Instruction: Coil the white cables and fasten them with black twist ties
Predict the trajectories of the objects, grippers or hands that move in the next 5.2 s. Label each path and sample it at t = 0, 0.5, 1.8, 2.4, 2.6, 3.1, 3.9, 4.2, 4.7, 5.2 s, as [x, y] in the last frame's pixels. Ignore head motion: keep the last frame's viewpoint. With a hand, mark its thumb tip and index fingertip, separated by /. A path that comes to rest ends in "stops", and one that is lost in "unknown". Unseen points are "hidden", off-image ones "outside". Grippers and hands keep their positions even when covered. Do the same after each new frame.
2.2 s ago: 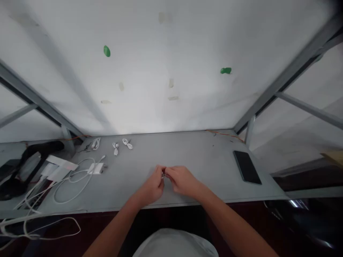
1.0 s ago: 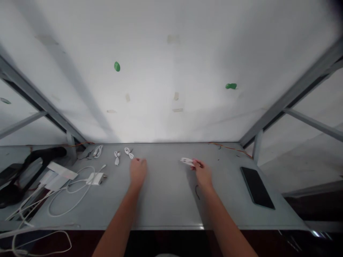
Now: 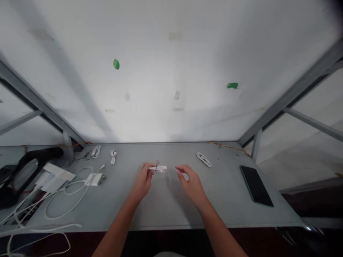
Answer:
white coiled cable: [158, 168] [167, 186] [162, 191] [159, 180] [155, 179] [162, 193] [166, 187] [162, 187] [185, 168] [200, 164]
white coiled cable: [113, 157] [113, 157] [113, 157] [113, 157] [113, 157] [113, 157] [113, 157] [113, 157] [113, 157] [127, 156]
long black twist tie: [157, 166] [168, 184] [161, 187] [170, 184] [174, 182] [175, 180] [206, 185] [202, 192] [196, 196] [196, 196]
short black twist tie: [113, 156] [113, 156] [113, 156] [113, 156] [113, 156] [113, 156] [113, 156] [113, 156] [113, 156] [131, 166]
left hand: [152, 169]/[155, 167] [164, 182]/[162, 173] [171, 201]/[166, 176] [162, 177]/[162, 177] [156, 174]/[156, 175] [171, 183]/[168, 178] [172, 175]/[170, 180] [162, 177]/[163, 176] [145, 167]/[143, 165] [127, 161]/[128, 161]
right hand: [178, 171]/[175, 169] [171, 180]/[169, 182] [165, 180]/[167, 186] [175, 182]/[173, 184] [183, 179]/[181, 183] [182, 179]/[181, 184] [211, 194]/[209, 197] [207, 197]/[206, 196] [189, 164]/[187, 167] [194, 172]/[192, 170]

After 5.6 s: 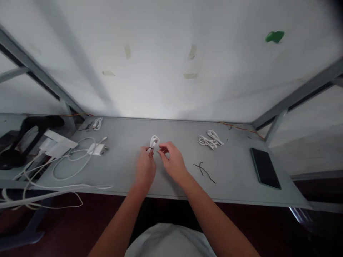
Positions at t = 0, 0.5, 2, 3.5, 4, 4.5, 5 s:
white coiled cable: [153, 144] [159, 154] [163, 161] [156, 159] [156, 156] [156, 157] [159, 163]
short black twist tie: [152, 148] [159, 155] [169, 152] [167, 158] [171, 154] [175, 149] [174, 161]
left hand: [150, 152]/[151, 151] [159, 164]/[161, 159] [165, 152]/[168, 153] [167, 160]/[163, 157] [169, 155]/[164, 155] [170, 158]/[165, 156] [167, 162]/[164, 167]
right hand: [160, 152]/[158, 149] [163, 158]/[161, 158] [174, 154]/[172, 155] [172, 162]/[170, 166] [173, 161]/[172, 165] [172, 159]/[173, 163] [171, 167]/[169, 171]

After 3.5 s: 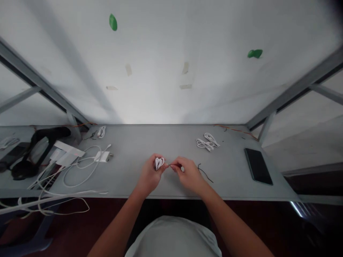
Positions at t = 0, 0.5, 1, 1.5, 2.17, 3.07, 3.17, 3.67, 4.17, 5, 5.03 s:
white coiled cable: [159, 163] [158, 160] [158, 162] [161, 167] [161, 167] [160, 171] [166, 166] [174, 163] [152, 161] [166, 157] [167, 157]
short black twist tie: [168, 165] [173, 159] [175, 156] [176, 166] [182, 170] [211, 162] stops
left hand: [168, 164]/[165, 161] [169, 160]/[165, 159] [170, 162]/[166, 160] [168, 165]/[166, 170] [167, 168]/[164, 174] [169, 170]/[166, 170] [178, 165]/[174, 166] [183, 158]/[181, 159] [155, 155]/[155, 153] [168, 157]/[171, 153] [169, 157]/[171, 154]
right hand: [173, 166]/[171, 169] [174, 164]/[173, 168] [173, 163]/[174, 167] [172, 170]/[171, 174] [176, 173]/[174, 175] [175, 173]/[172, 171] [177, 170]/[173, 170] [193, 158]/[191, 159] [206, 154]/[201, 153] [169, 164]/[164, 160] [169, 164]/[164, 161]

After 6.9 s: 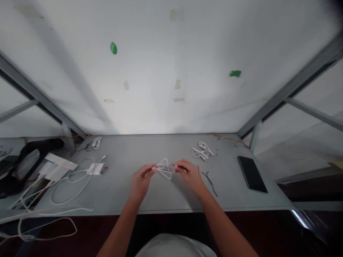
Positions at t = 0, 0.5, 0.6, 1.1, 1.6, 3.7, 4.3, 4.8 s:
white coiled cable: [165, 168] [159, 179] [158, 179] [169, 163] [159, 176] [168, 171] [166, 171] [175, 175]
left hand: [155, 168]/[154, 166] [135, 174]/[134, 175] [121, 171]/[122, 173] unknown
right hand: [177, 167]/[174, 166] [180, 172]/[182, 172] [191, 164]/[193, 165] [256, 146]/[259, 147] [209, 160]/[209, 160] unknown

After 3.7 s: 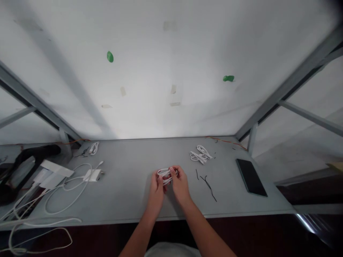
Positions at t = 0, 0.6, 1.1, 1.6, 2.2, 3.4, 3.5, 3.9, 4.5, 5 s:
white coiled cable: [166, 176] [163, 176] [173, 179] [169, 174] [167, 174] [166, 178] [167, 177] [169, 183] stops
short black twist tie: [197, 174] [197, 174] [197, 174] [191, 173] [160, 172] [161, 175] [160, 173] [162, 177] [165, 176] [167, 179]
left hand: [161, 173]/[163, 171] [159, 170]/[164, 173] [170, 177]/[174, 180] [165, 173]/[168, 177] [164, 172]/[166, 179] [166, 175]/[166, 182] [165, 175]/[165, 182] [166, 177]/[166, 186] [168, 176]/[170, 180] [169, 179]/[170, 183]

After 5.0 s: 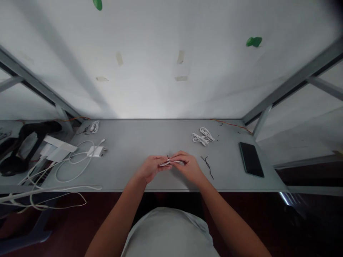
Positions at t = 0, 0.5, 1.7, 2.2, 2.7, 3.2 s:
left hand: [170, 158]/[171, 162] [172, 161]/[170, 164] [172, 161]/[172, 164] [172, 169]/[174, 169] [173, 169]/[174, 170] [169, 169]/[174, 169]
right hand: [171, 162]/[168, 161] [171, 167]/[167, 165] [173, 163]/[169, 165] [174, 166]/[169, 167] [174, 166]/[173, 168] [176, 165]/[174, 169]

